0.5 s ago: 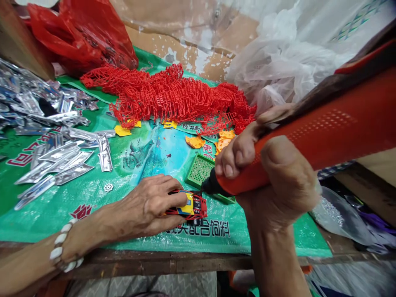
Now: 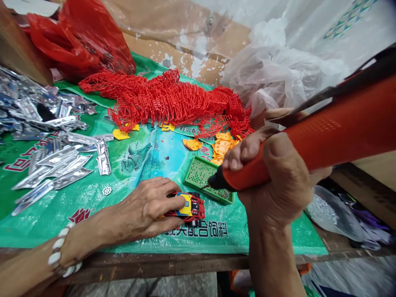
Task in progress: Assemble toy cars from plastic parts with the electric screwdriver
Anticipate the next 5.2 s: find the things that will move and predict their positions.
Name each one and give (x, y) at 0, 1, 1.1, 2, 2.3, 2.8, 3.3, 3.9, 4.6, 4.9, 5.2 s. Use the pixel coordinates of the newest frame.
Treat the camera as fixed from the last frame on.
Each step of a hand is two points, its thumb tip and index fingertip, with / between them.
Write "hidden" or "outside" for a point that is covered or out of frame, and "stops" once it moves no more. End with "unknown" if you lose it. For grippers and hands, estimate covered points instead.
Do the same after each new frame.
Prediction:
red electric screwdriver: (290, 128) (290, 115) (290, 116) (290, 178) (294, 187) (281, 181) (281, 184) (271, 188) (289, 179) hidden hidden
red and yellow toy car: (183, 208) (183, 207) (183, 208) (182, 208) (182, 209) (182, 209) (181, 209) (181, 210) (180, 209) (179, 213) (174, 216)
left hand: (183, 218)/(179, 213) (182, 217)/(181, 211) (183, 216)/(181, 211) (184, 217)/(182, 210) (185, 217)/(182, 209) (185, 216)/(182, 209) (185, 216)/(183, 209) (186, 216)/(181, 210) (187, 217)/(183, 210) (186, 208)/(185, 204) (190, 213)/(188, 203)

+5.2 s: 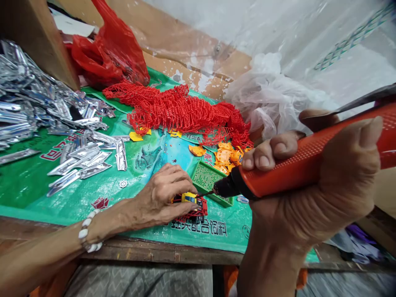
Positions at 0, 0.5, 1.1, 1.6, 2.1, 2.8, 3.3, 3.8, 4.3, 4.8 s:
red electric screwdriver: (312, 157) (299, 146) (289, 110) (282, 110) (281, 108) (284, 115) (284, 165) (277, 183) (273, 183) (264, 182)
red and yellow toy car: (187, 205) (184, 203) (176, 201) (176, 201) (176, 201) (176, 201) (188, 201) stops
left hand: (199, 204)/(197, 197) (188, 184)/(182, 193) (182, 158)/(170, 175) (186, 161)/(172, 178) (187, 161)/(174, 178) (185, 158)/(182, 180) (188, 212)/(190, 201) (188, 211)/(190, 208) stops
right hand: (343, 115)/(310, 136) (364, 92)/(305, 103) unknown

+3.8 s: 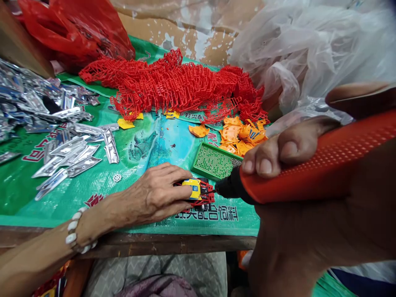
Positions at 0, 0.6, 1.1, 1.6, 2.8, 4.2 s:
red electric screwdriver: (325, 165) (324, 167) (315, 166) (329, 95) (309, 71) (298, 138)
left hand: (191, 202)/(193, 197) (192, 203)/(190, 198) (193, 203)/(191, 197) (192, 201)/(193, 197) (194, 192)/(194, 193) (191, 201)/(192, 171)

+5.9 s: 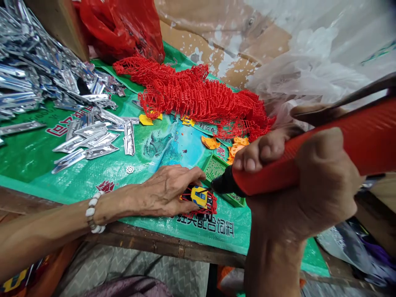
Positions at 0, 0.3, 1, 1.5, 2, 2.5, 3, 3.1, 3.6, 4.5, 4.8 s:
red electric screwdriver: (316, 153) (347, 138) outside stops
red and yellow toy car: (197, 200) (197, 199) (193, 197) (189, 197) (187, 189) (185, 186) (185, 187) (185, 189) (189, 189) (192, 193) (192, 192)
silver side panel: hidden (258, 201) (258, 201) (258, 201) (258, 201) (253, 198) (254, 203) (254, 205) (248, 207) (190, 183) (196, 176)
left hand: (201, 208)/(204, 186) (191, 219)/(207, 174) (178, 210)/(203, 162) (179, 195)/(183, 179) (175, 200)/(190, 177) (182, 194)/(191, 183) (179, 195)/(193, 181) (178, 196)/(193, 181) (178, 200)/(191, 180) (181, 208)/(196, 165) (182, 207)/(201, 164)

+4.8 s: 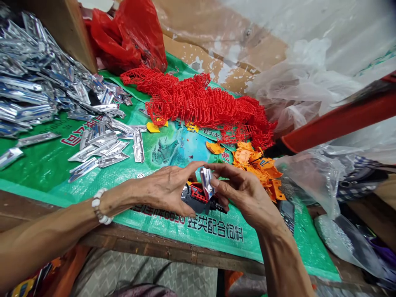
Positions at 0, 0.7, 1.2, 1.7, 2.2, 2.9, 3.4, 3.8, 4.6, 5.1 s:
red and yellow toy car: (201, 198) (201, 199) (200, 198) (200, 215) (197, 219) (201, 216) (201, 219) (197, 215) stops
silver side panel: (207, 182) (220, 180) (219, 182) (226, 202) (223, 207) (220, 208) (217, 211) (214, 214) (214, 219) (210, 215)
left hand: (192, 214)/(209, 170) (191, 213)/(209, 169) (187, 208)/(210, 168) (187, 220)/(208, 206) (190, 226)/(201, 207) (196, 217)/(213, 195) (198, 234)/(218, 190) (193, 225)/(210, 179) (193, 223)/(206, 187) (191, 223)/(206, 187)
right hand: (209, 179)/(203, 168) (222, 181)/(231, 178) (222, 186)/(227, 185) (235, 204)/(233, 202) (233, 209)/(231, 199) (226, 208)/(226, 215) (224, 211)/(224, 217) (220, 217)/(221, 224) (224, 208)/(220, 209) (221, 211)/(225, 219)

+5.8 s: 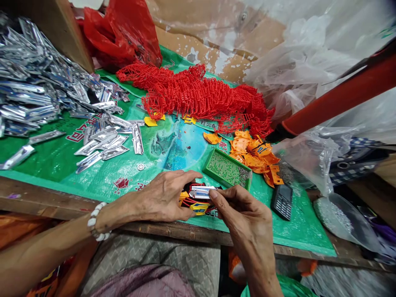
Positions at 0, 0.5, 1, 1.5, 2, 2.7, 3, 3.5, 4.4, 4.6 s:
red and yellow toy car: (197, 199) (197, 201) (197, 201) (198, 202) (197, 203) (194, 205) (198, 205) (199, 207) (204, 200) (204, 199)
silver side panel: (202, 192) (200, 192) (199, 194) (199, 194) (197, 196) (193, 197) (198, 198) (201, 202) (204, 198) (203, 195)
left hand: (193, 206)/(203, 181) (194, 206)/(201, 191) (193, 209)/(201, 191) (192, 211)/(202, 185) (192, 212)/(201, 190) (189, 212)/(201, 193) (189, 212)/(205, 187) (189, 222)/(203, 187) (198, 201)/(209, 187) (199, 199)/(206, 194)
right hand: (209, 190)/(214, 204) (208, 196)/(207, 195) (210, 202)/(204, 193) (208, 200)/(201, 197) (208, 203)/(196, 201) (202, 208)/(193, 203) (200, 205)/(198, 194) (202, 211)/(202, 201) (208, 207)/(207, 195) (208, 205)/(207, 194)

